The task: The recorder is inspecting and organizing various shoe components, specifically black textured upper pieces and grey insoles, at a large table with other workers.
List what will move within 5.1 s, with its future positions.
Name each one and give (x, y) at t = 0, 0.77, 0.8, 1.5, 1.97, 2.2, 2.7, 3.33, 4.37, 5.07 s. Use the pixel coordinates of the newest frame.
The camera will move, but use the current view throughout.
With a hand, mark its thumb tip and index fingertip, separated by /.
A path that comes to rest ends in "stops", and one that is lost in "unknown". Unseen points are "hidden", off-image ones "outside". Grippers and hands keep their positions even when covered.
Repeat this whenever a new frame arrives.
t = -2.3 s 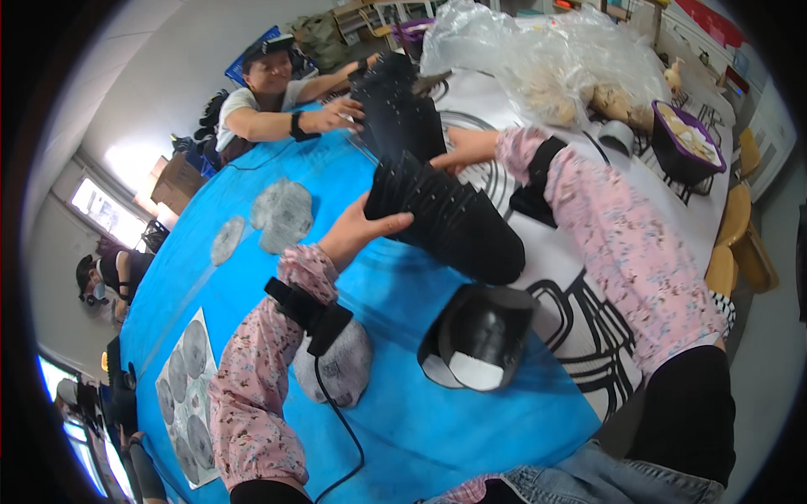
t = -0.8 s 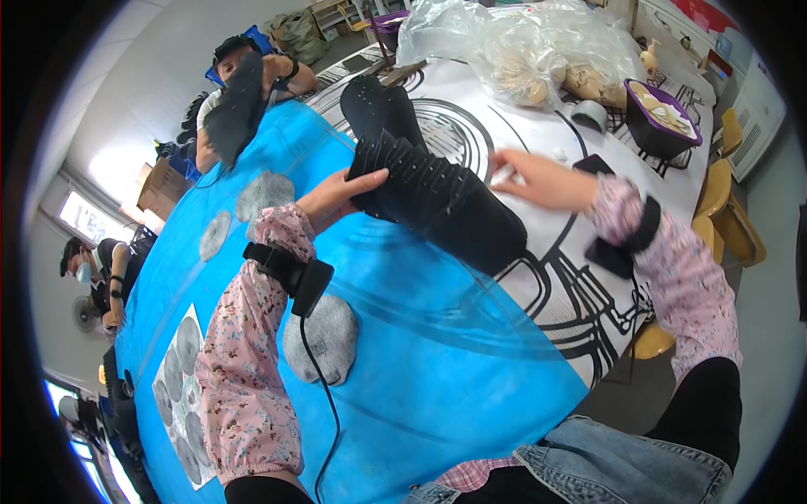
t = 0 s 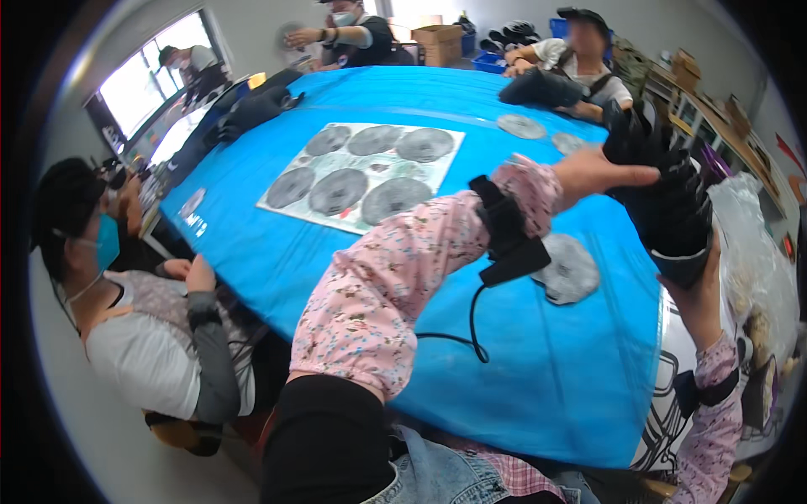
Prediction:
large stack of black shoe uppers: (662, 195) (268, 217) (262, 222) (263, 229) (275, 242) (277, 240) (266, 239) (262, 230) (238, 247) (227, 226)
left hand: (655, 177)/(651, 162) (251, 220)/(251, 211) (244, 222)/(245, 214) (254, 238)/(248, 226) (256, 249)/(255, 238) (257, 247)/(255, 234) (253, 244)/(302, 255) (266, 233)/(300, 224) (281, 227)/(306, 218) (303, 261)/(307, 254)
right hand: (667, 272)/(712, 219) (301, 271)/(312, 210) (292, 273)/(306, 213) (293, 273)/(310, 214) (346, 314)/(339, 277) (444, 373)/(423, 332) (473, 403)/(448, 350) (471, 405)/(448, 348) (558, 398)/(578, 360) (597, 384)/(609, 365)

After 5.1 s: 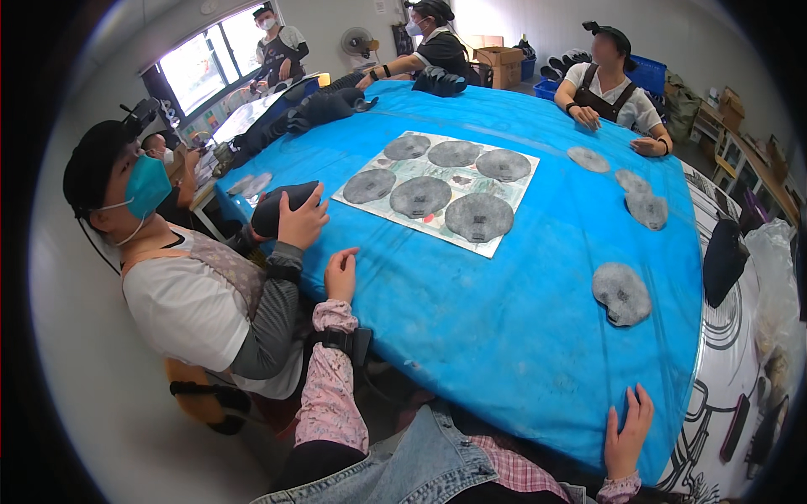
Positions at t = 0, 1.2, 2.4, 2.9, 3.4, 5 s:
large stack of black shoe uppers: (280, 209) (291, 222) (320, 200) (322, 201) (316, 205) (336, 157)
left hand: (348, 253)/(352, 248) (315, 238)/(318, 225) (293, 191)/(289, 190) (308, 217)/(318, 212) (287, 181)/(310, 184) (303, 151)/(323, 147)
right hand: (617, 409)/(631, 391) (314, 279)/(318, 258) (314, 227)/(338, 189) (311, 228)/(334, 190) (324, 231)/(344, 191) (347, 212)/(380, 137)

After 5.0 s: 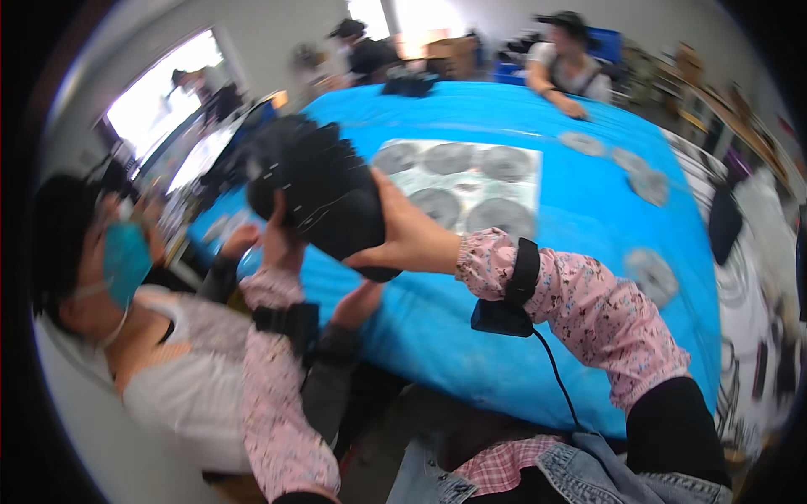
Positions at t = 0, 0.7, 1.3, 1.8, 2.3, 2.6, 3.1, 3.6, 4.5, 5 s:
large stack of black shoe uppers: (322, 192) (748, 290) (703, 296) (730, 297) (736, 255) (740, 267) (721, 206) (724, 221) (724, 237) (744, 252)
left hand: (279, 190)/(299, 180) (725, 224)/(724, 235) (659, 251)/(658, 243) (722, 267)/(708, 261) (712, 218)/(701, 216) (713, 252)/(707, 245) (703, 184)/(696, 186) (710, 206)/(707, 206) (723, 238)/(700, 209) (733, 312)/(735, 288)
right hand: (355, 257)/(374, 161) (721, 340)/(745, 299) (702, 355)/(737, 299) (706, 341)/(737, 300) (722, 272)/(744, 274) (722, 273)/(740, 278) (703, 241)/(711, 240) (729, 252)/(738, 246) (769, 273)/(766, 283) (738, 293)/(733, 294)

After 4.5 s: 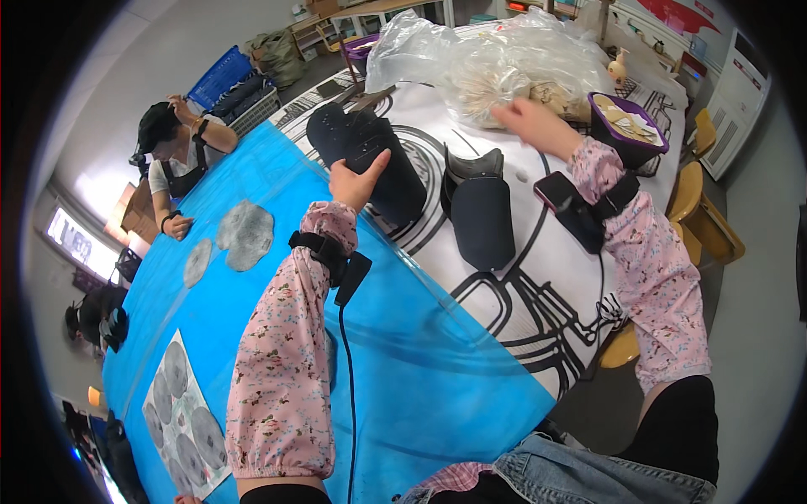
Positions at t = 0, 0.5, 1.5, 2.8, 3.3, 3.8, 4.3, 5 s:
large stack of black shoe uppers: (378, 164) (385, 179) (385, 179) (404, 149) (403, 146) (440, 120) stops
small stack of black shoe uppers: (330, 130) (330, 130) (330, 130) (348, 114) (376, 104) (386, 102) stops
left hand: (390, 155)/(347, 156) (477, 217)/(457, 184) (383, 208)/(338, 173) (341, 118)/(355, 125) (346, 102)/(368, 110) (298, 104)/(326, 128) outside/(183, 451) (439, 495)/(435, 434)
right hand: (489, 110)/(505, 115) (472, 175)/(468, 182) (426, 190)/(440, 182) (429, 206)/(456, 147) (427, 207)/(455, 148) (462, 177)/(494, 127) (519, 10)/(529, 12) (159, 326)/(162, 312)

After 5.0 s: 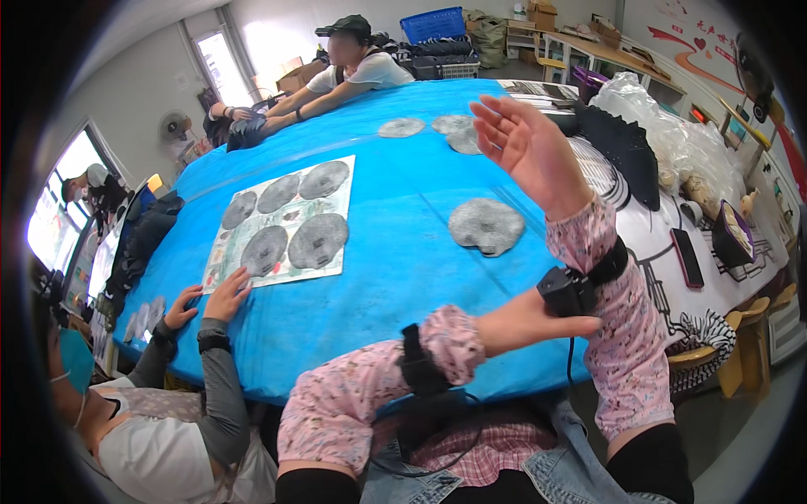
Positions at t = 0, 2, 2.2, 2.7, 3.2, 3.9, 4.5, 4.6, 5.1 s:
left hand: (592, 321)/(591, 290) (376, 260)/(393, 259) (372, 262)/(389, 262) unknown
right hand: (510, 96)/(485, 98) (538, 226)/(539, 228) (533, 235)/(533, 237) (529, 240)/(530, 243) (531, 242)/(532, 246) (535, 239)/(535, 242) (534, 242)/(536, 245) (534, 238)/(535, 241) (527, 227)/(524, 221)

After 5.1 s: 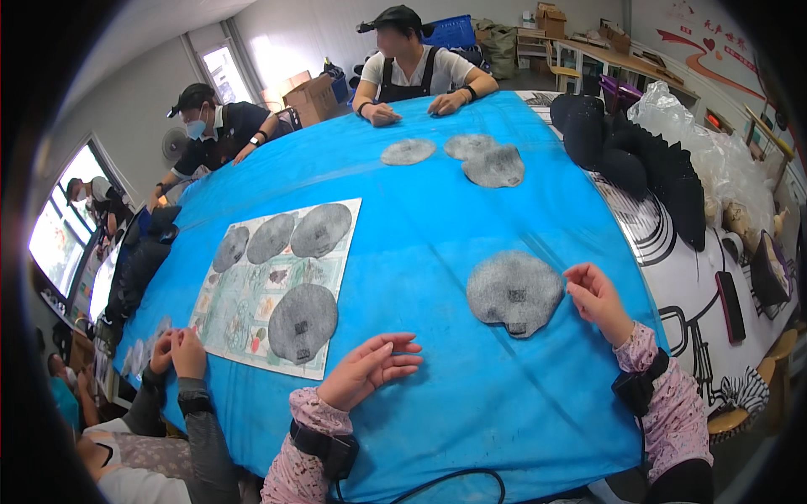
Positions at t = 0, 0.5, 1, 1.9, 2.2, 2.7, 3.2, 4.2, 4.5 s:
left hand: (389, 341)/(410, 334) (391, 340)/(413, 331) (391, 340)/(414, 332) (392, 338)/(414, 332) (394, 338)/(416, 331) (390, 337)/(412, 330) (385, 331)/(391, 302) (428, 361)/(418, 315) (423, 350)/(418, 311)
right hand: (570, 284)/(567, 274) (588, 266)/(579, 270) (588, 274)/(587, 281) (617, 251)/(619, 220) (664, 252)/(605, 255) (749, 217)/(719, 172) (625, 231)/(612, 227) (624, 269)/(626, 245) (629, 273)/(627, 252)

